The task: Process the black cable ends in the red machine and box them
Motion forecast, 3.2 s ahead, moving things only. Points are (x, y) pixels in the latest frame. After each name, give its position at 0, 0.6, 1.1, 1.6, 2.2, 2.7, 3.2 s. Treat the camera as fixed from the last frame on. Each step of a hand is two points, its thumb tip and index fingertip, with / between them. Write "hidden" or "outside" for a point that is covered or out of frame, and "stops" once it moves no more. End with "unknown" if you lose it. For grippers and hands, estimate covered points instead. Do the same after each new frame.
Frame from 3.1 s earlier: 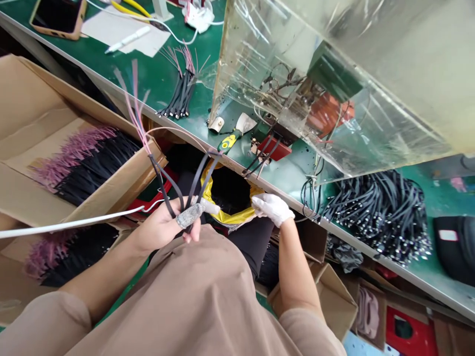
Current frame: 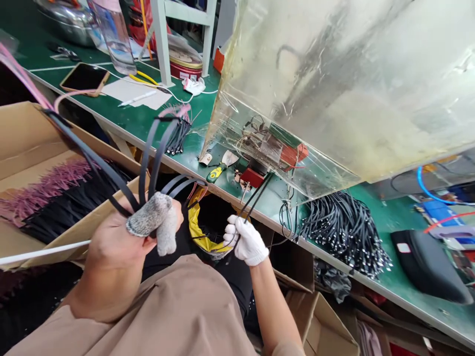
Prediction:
bunch of black cables with pink wires: hidden (146, 166) (141, 164) (152, 200) (189, 233) (169, 199) (195, 188)
pair of black cables: hidden (187, 176) (185, 169) (191, 204) (206, 233) hidden hidden
pair of black cables: (255, 198) (246, 195) (246, 196) (246, 187) stops
right hand: (240, 218)/(234, 217) (249, 172)/(248, 172) (250, 171)/(250, 169) (240, 192)/(220, 200) (229, 206)/(226, 201) (248, 219)/(247, 226) (315, 207)/(322, 207)

